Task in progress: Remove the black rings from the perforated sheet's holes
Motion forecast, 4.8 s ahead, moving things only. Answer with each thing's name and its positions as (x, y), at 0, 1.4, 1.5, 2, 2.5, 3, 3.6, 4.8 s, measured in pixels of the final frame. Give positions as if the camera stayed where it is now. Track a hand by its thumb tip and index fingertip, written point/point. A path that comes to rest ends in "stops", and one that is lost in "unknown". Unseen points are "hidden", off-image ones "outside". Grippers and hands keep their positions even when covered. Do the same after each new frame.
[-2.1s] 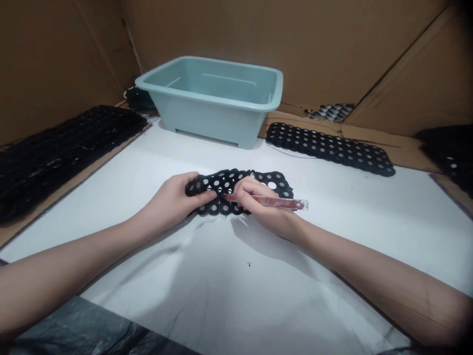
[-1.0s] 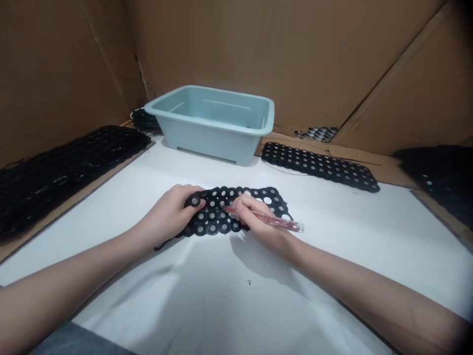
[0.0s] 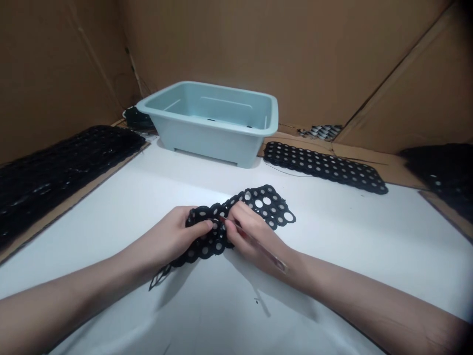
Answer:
black perforated rubber sheet: (216, 231) (217, 233) (217, 231) (217, 221) (213, 218) (214, 227) stops
slim red-handled blade tool: (253, 243) (252, 230) (256, 225) (271, 204) (264, 209) (258, 216) (255, 216) (268, 214)
left hand: (215, 220)/(215, 234) (215, 210)/(209, 221) (216, 211)/(207, 218) (211, 209)/(209, 207) (207, 204)/(213, 197) (221, 204)/(219, 204) stops
right hand: (228, 223)/(236, 233) (224, 216)/(236, 227) (227, 215)/(238, 227) (239, 198)/(243, 214) (239, 196)/(232, 206) (236, 202)/(237, 215) (233, 202)/(237, 216) (240, 205)/(244, 224)

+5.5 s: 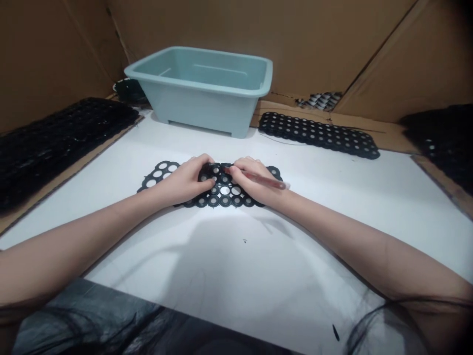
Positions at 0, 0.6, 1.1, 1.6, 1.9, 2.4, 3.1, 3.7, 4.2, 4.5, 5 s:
slim red-handled blade tool: (256, 177) (256, 183) (253, 187) (261, 184) (260, 187) (262, 182) (250, 193) (260, 177) (268, 178) (263, 181) (261, 183)
left hand: (215, 180)/(216, 172) (215, 181)/(214, 166) (212, 186)/(213, 168) (213, 185)/(201, 191) (213, 193)/(204, 190) (205, 195)/(205, 187) (212, 190)/(206, 194) (209, 184)/(206, 186) (208, 200)/(214, 190) (208, 200)/(214, 192) (206, 196)/(209, 192)
right hand: (230, 167)/(239, 183) (230, 178)/(238, 192) (227, 180)/(237, 192) (231, 185)/(242, 196) (229, 184)/(239, 197) (230, 184)/(239, 196) (224, 184)/(233, 191) (229, 179)/(237, 189) (234, 179)/(248, 187) (231, 192)/(241, 200) (231, 188)/(243, 197)

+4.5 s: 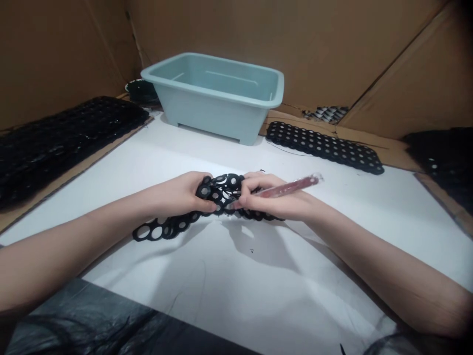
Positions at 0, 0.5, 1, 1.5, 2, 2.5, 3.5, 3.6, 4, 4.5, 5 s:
slim red-handled blade tool: (275, 191) (272, 193) (272, 191) (259, 214) (263, 204) (255, 209) (266, 202) (267, 201) (265, 202) (263, 203) (272, 189)
left hand: (218, 207)/(224, 198) (216, 202)/(218, 198) (216, 198)/(220, 194) (212, 195)/(213, 188) (219, 193)/(213, 190) (219, 197)/(215, 190) (213, 206)/(209, 209) (213, 208)/(209, 210) (216, 201)/(214, 195) (224, 200)/(222, 190) (228, 192)/(227, 198)
right hand: (243, 200)/(252, 209) (241, 195)/(253, 205) (244, 193)/(255, 201) (233, 197)/(242, 203) (233, 195)/(241, 205) (230, 195)/(242, 202) (237, 202)/(245, 210) (238, 202)/(243, 210) (235, 200)/(241, 208) (234, 194)/(245, 202) (241, 197)/(252, 207)

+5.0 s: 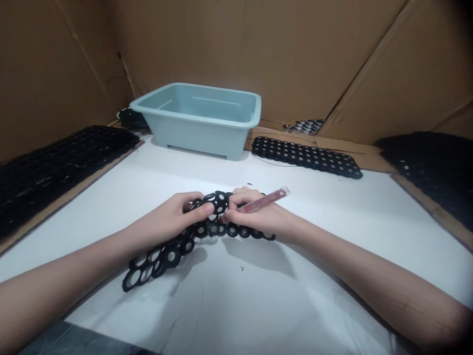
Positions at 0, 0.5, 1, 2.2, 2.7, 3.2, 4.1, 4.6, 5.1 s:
black perforated rubber sheet: (205, 223) (201, 226) (202, 224) (206, 230) (205, 227) (200, 237) (202, 242) stops
slim red-handled blade tool: (256, 205) (258, 201) (260, 196) (257, 190) (257, 192) (260, 201) (259, 196) (284, 204) (236, 239)
left hand: (213, 212)/(214, 217) (206, 214)/(216, 221) (212, 212)/(219, 199) (210, 222)/(214, 208) (208, 209)/(212, 203) (217, 224)/(203, 227) (217, 232)/(213, 231) (218, 233)/(210, 235) (220, 233)/(216, 233)
right hand: (228, 215)/(239, 224) (232, 208)/(249, 213) (235, 199)/(246, 209) (238, 197)/(244, 210) (236, 198)/(242, 212) (232, 207)/(239, 220) (233, 202)/(236, 217) (258, 191)/(245, 199) (225, 224)/(226, 224)

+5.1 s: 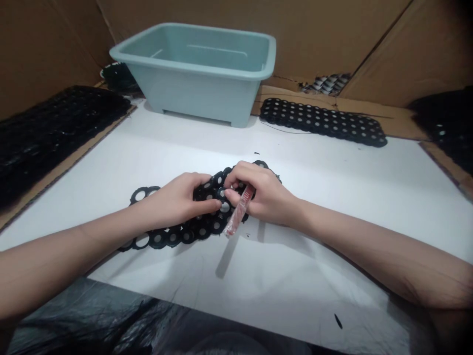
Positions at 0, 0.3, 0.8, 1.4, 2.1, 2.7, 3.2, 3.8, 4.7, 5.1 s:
black perforated rubber sheet: (205, 214) (204, 212) (205, 212) (201, 214) (234, 194) (233, 185) (233, 187) (229, 187) (234, 193) (227, 177)
slim red-handled blade tool: (241, 207) (239, 211) (233, 223) (232, 244) outside outside outside (309, 171) (299, 183) (305, 181)
left hand: (223, 201)/(220, 202) (222, 188)/(220, 198) (220, 189)/(218, 198) (219, 191)/(212, 200) (253, 174)/(250, 173) (252, 163)/(249, 165) (245, 163)/(247, 170) (247, 163)/(247, 171) (260, 172)/(255, 175) (243, 153)/(240, 154)
right hand: (228, 192)/(230, 193) (227, 196)/(231, 195) (226, 200)/(229, 204) (225, 212)/(228, 221) outside outside outside (276, 154)/(274, 175) (265, 165)/(267, 163) (262, 174)/(274, 174)

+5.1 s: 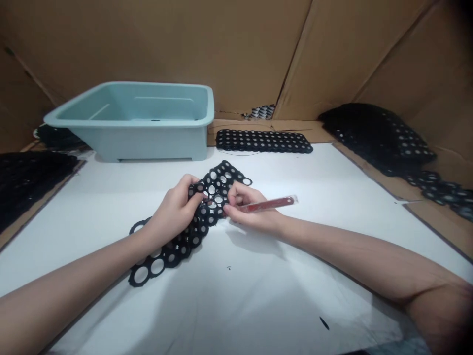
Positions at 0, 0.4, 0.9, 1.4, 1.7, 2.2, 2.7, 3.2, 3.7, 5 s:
black perforated rubber sheet: (195, 219) (195, 216) (192, 222) (195, 227) (195, 226) (194, 227) (195, 230) (197, 235) (199, 231) (198, 226)
slim red-handled blade tool: (261, 205) (260, 197) (265, 195) (266, 195) (269, 195) (269, 196) (259, 224) (263, 202) (261, 208) (259, 203)
left hand: (205, 192)/(203, 192) (216, 208)/(199, 180) (212, 208)/(210, 181) (215, 208)/(217, 213) (215, 211)/(220, 202) (213, 210)/(218, 202) (217, 201)/(216, 204) (218, 206)/(216, 204) (220, 221)/(217, 202) (217, 224)/(211, 212)
right hand: (226, 207)/(236, 204) (228, 197)/(239, 197) (232, 190)/(245, 195) (233, 185)/(227, 196) (235, 185)/(232, 197) (236, 187)/(232, 197) (226, 202)/(227, 210) (225, 191)/(235, 205) (224, 212)/(233, 218) (225, 212)/(234, 223)

